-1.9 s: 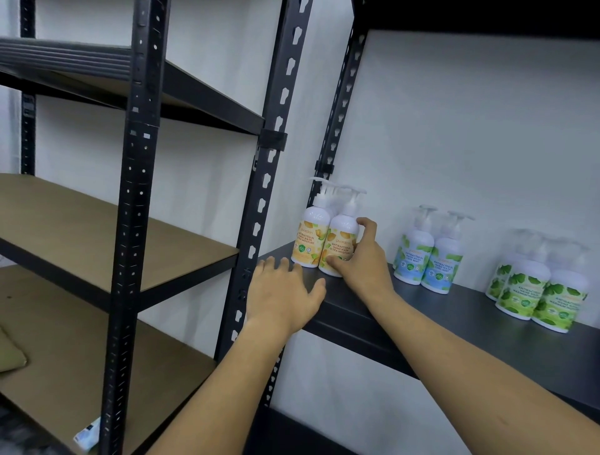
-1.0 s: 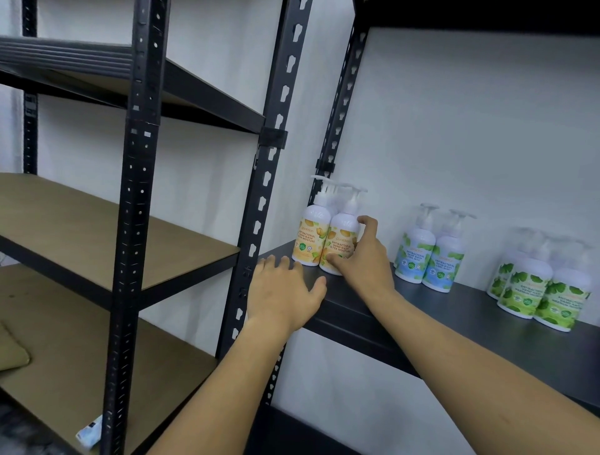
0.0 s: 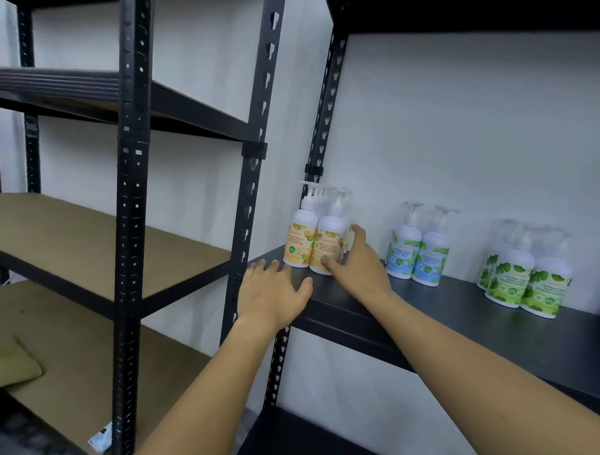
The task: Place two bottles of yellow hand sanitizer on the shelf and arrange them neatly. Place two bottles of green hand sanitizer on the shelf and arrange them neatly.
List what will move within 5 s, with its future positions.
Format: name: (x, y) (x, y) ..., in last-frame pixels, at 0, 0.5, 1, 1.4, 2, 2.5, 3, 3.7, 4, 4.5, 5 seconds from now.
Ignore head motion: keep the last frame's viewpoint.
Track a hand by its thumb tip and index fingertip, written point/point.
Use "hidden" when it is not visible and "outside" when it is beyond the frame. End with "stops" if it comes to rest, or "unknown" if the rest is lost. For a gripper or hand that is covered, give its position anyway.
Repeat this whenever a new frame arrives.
left hand: (307, 277)/(288, 267) (366, 290)/(346, 291) outside outside unknown
right hand: (323, 257)/(351, 225) (456, 309)/(466, 305) outside unknown

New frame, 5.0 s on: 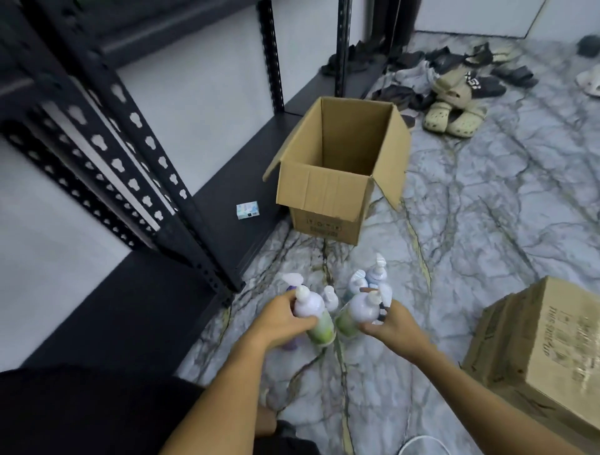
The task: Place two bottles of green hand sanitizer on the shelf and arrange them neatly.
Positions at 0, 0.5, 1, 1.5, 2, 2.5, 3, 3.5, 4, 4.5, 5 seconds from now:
green-label white pump bottle: (314, 315) (171, 201) hidden hidden hidden hidden hidden hidden hidden hidden hidden
green-label white pump bottle: (358, 311) (269, 187) outside hidden outside outside outside outside outside outside outside
left hand: (315, 322)/(314, 305) (169, 195)/(164, 169) unknown
right hand: (361, 326)/(360, 302) (265, 187)/(267, 147) unknown

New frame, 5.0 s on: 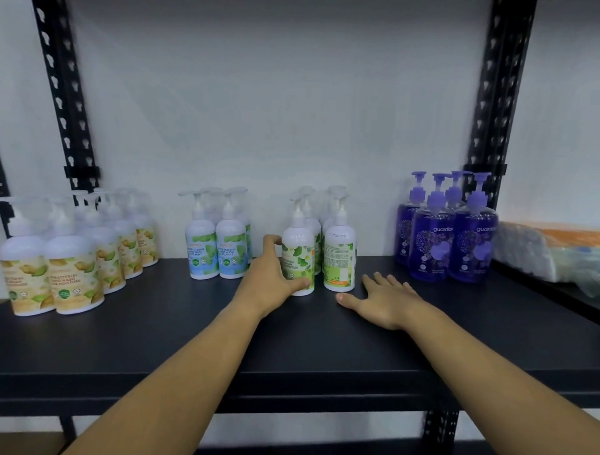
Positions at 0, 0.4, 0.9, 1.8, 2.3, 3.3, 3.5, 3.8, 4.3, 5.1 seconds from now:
left hand: (308, 282)/(286, 243) (304, 277)/(286, 233) (310, 275)/(293, 226) (314, 274)/(295, 227) (314, 279)/(289, 229) (286, 298)/(261, 277) stops
right hand: (337, 294)/(363, 273) (337, 294)/(363, 274) (337, 295)/(363, 274) (337, 294)/(363, 274) (337, 292)/(363, 266) (344, 273)/(355, 223) (336, 274)/(363, 225) (349, 276)/(357, 227) (345, 275)/(354, 226) (335, 273)/(349, 225)

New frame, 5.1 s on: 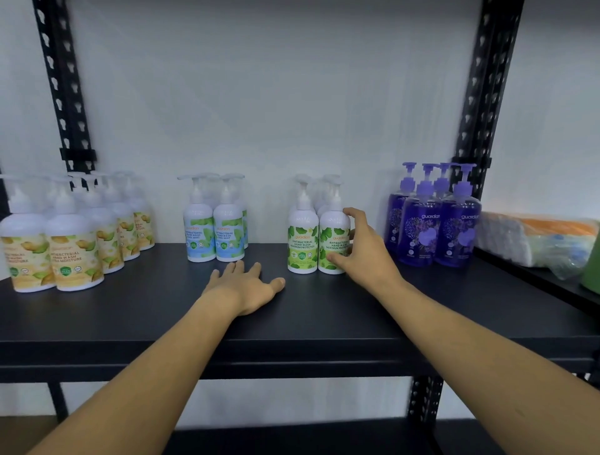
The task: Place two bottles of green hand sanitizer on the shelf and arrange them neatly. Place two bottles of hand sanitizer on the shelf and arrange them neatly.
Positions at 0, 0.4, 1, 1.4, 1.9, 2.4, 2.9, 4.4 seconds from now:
left hand: (281, 278)/(258, 261) (281, 278)/(258, 261) (278, 276)/(258, 264) (302, 281)/(288, 280) outside/(595, 372) outside outside outside
right hand: (328, 255)/(342, 211) (327, 255)/(341, 211) (329, 255)/(351, 213) (378, 285)/(389, 269) outside outside outside outside

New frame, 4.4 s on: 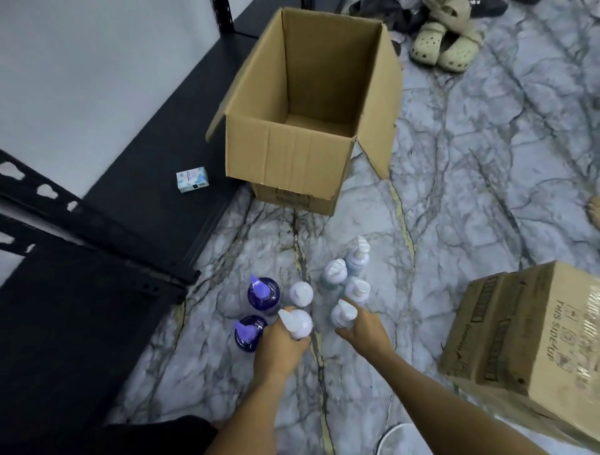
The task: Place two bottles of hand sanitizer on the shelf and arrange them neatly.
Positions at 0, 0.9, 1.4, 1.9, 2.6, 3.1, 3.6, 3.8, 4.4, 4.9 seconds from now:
green-label white pump bottle: (297, 325) (148, 312) hidden hidden hidden hidden hidden hidden hidden hidden
blue-label white pump bottle: (343, 315) (259, 251) hidden hidden hidden hidden hidden hidden hidden hidden
left hand: (309, 338)/(300, 309) (171, 329)/(144, 298) unknown
right hand: (337, 329)/(338, 307) (262, 272)/(267, 233) unknown

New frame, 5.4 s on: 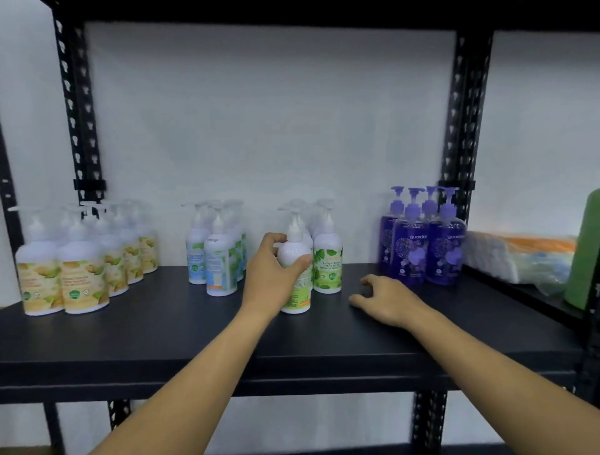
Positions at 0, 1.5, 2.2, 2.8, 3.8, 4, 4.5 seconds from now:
left hand: (311, 255)/(289, 236) (318, 284)/(289, 244) (307, 295)/(291, 240) (312, 292)/(290, 239) (306, 290)/(291, 238) stops

